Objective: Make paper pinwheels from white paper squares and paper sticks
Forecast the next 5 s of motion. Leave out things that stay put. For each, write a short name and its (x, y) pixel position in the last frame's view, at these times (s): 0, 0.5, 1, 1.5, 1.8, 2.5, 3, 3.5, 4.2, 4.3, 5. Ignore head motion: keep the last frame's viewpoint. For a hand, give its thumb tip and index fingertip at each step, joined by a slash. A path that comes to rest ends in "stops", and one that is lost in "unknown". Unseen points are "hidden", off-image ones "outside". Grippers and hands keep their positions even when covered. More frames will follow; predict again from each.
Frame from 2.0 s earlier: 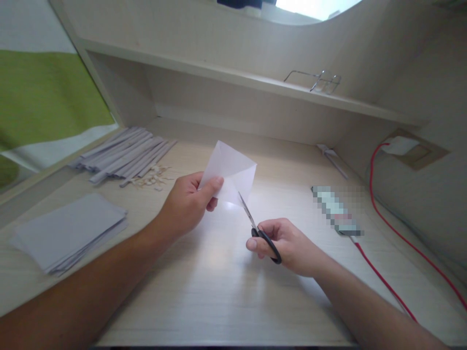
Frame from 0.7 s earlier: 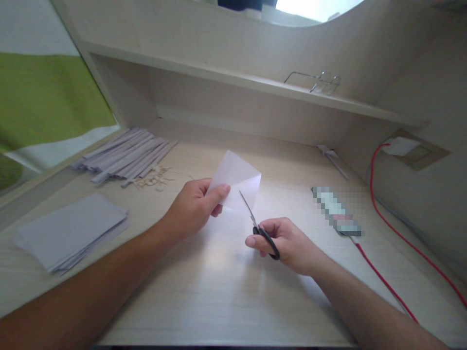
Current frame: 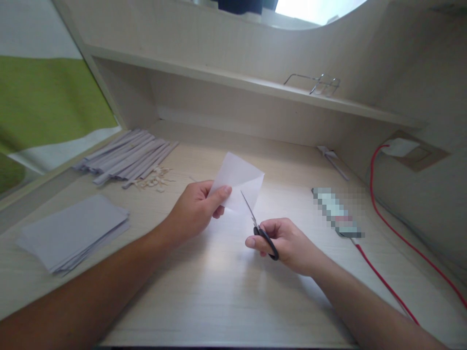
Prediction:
creased white paper square: (237, 184) (236, 177) (247, 220) (236, 215) (222, 194) (233, 200) (238, 207) stops
black-handled scissors: (256, 225) (280, 197) (270, 211) (267, 208) (268, 221) (264, 235) stops
left hand: (231, 189)/(220, 210) (235, 190)/(222, 206) (241, 220)/(244, 206) (234, 212)/(235, 213) (223, 195)/(223, 193) (236, 199)/(236, 197) (244, 208)/(241, 203) (245, 213)/(241, 205) (250, 214)/(245, 216) (250, 214)/(245, 215) (250, 213)/(245, 209)
right hand: (243, 243)/(265, 254) (260, 210)/(265, 217) (263, 231)/(268, 232) (259, 227)/(264, 229) (276, 230)/(281, 227) (259, 224)/(249, 218) (261, 234)/(255, 233) (262, 236)/(258, 234) (262, 232)/(259, 232) (262, 231)/(259, 231) (263, 229)/(265, 226)

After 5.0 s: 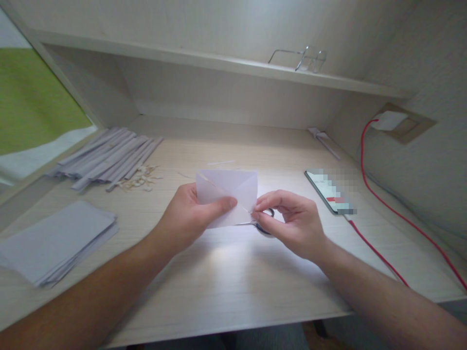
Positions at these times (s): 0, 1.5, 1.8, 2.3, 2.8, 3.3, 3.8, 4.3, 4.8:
creased white paper square: (228, 196) (226, 194) (217, 188) (207, 176) (191, 165) stops
black-handled scissors: (257, 222) (257, 222) (257, 222) (253, 215) (260, 193) (257, 204) stops
left hand: (240, 201)/(236, 198) (238, 198)/(235, 196) (230, 189)/(226, 187) (219, 178)/(217, 173) (204, 163)/(202, 159) (205, 165)/(207, 159) (207, 166)/(207, 161) (205, 166)/(207, 159) (204, 166)/(205, 154)
right hand: (256, 216)/(257, 213) (256, 207)/(261, 205) (260, 210)/(258, 209) (268, 219)/(265, 221) (254, 213)/(260, 209) (251, 225)/(257, 220) (251, 226)/(261, 221) (250, 226)/(261, 222) (251, 225)/(265, 222)

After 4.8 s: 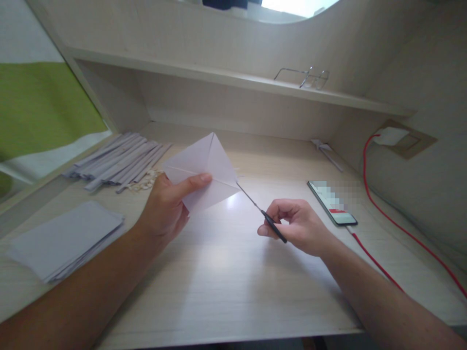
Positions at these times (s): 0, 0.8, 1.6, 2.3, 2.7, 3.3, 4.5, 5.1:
creased white paper square: (202, 173) (234, 220) (234, 199) (224, 190) (227, 195) (231, 203) stops
black-handled scissors: (263, 212) (281, 191) (278, 194) (251, 233) (245, 242) stops
left hand: (214, 174)/(214, 162) (238, 226)/(236, 225) (247, 203)/(243, 199) (231, 193)/(225, 201) (233, 198)/(230, 202) (239, 205)/(240, 199) stops
right hand: (255, 233)/(268, 231) (261, 212)/(267, 205) (257, 212)/(266, 207) (263, 240)/(261, 234) (257, 240)/(257, 238) (259, 226)/(253, 226) (261, 223)/(263, 222) (259, 223)/(258, 223)

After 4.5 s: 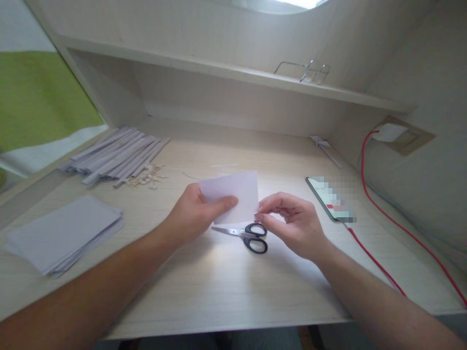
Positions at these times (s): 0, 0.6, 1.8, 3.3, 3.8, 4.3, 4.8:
creased white paper square: (232, 197) (232, 197) (232, 197) (217, 181) (205, 172) (201, 169) (200, 169)
black-handled scissors: (243, 234) (243, 234) (243, 234) (246, 231) (260, 198) (260, 204) (260, 204)
left hand: (241, 200)/(239, 194) (240, 200)/(238, 195) (242, 201)/(238, 199) (225, 185)/(222, 185) (215, 175)/(212, 170) (213, 171)/(209, 166) (212, 172)/(208, 167)
right hand: (258, 217)/(260, 216) (257, 217)/(255, 217) (259, 212)/(263, 211) (262, 236)/(260, 237) (255, 212)/(266, 215) (254, 224)/(268, 221) (253, 222)/(267, 222)

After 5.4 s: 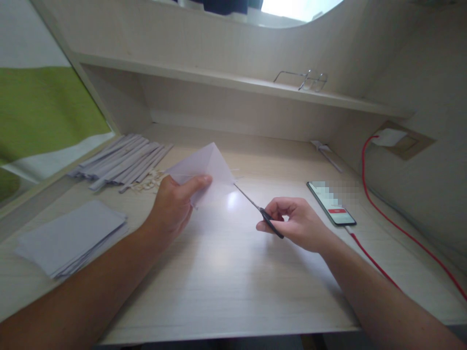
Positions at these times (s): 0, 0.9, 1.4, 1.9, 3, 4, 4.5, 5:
creased white paper square: (204, 175) (203, 175) (203, 174) (203, 174) (241, 198) (229, 198) (233, 201) (235, 202)
black-handled scissors: (260, 210) (260, 210) (261, 210) (259, 212) (276, 195) (244, 249) (244, 241) (244, 241)
left hand: (214, 177)/(211, 172) (214, 178)/(211, 173) (214, 177)/(211, 174) (214, 175)/(209, 169) (238, 198)/(231, 185) (235, 198)/(231, 204) (239, 203)/(235, 209) (243, 203)/(238, 210)
right hand: (254, 228)/(270, 227) (255, 228)/(269, 228) (255, 228)/(271, 229) (255, 227)/(274, 229) (257, 208)/(268, 204) (263, 256)/(262, 256) (258, 232)/(252, 233) (258, 225)/(257, 225)

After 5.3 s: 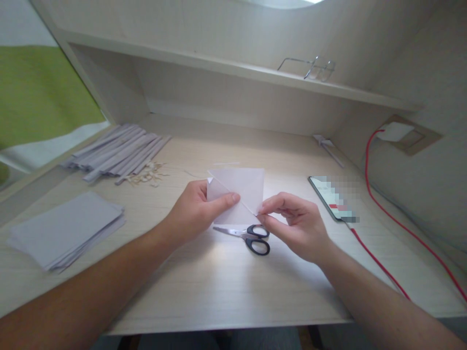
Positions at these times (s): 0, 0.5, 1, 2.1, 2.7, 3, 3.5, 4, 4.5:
creased white paper square: (236, 196) (237, 197) (237, 197) (221, 181) (206, 168) (203, 166) stops
black-handled scissors: (244, 234) (244, 234) (244, 234) (244, 235) (255, 222) (262, 199) (260, 205) stops
left hand: (244, 198)/(239, 202) (245, 200)/(240, 202) (245, 200)/(240, 199) (231, 183)/(224, 186) (218, 167)/(214, 160) (214, 164)/(210, 156) (215, 165)/(213, 162) (215, 165)/(211, 157) (214, 165)/(208, 151)
right hand: (260, 217)/(261, 217) (260, 217)/(262, 216) (263, 214)/(259, 213) (261, 237)/(259, 233) (261, 227)/(267, 228) (256, 219)/(265, 214) (253, 226)/(266, 223) (254, 225)/(267, 223) (254, 224)/(269, 224)

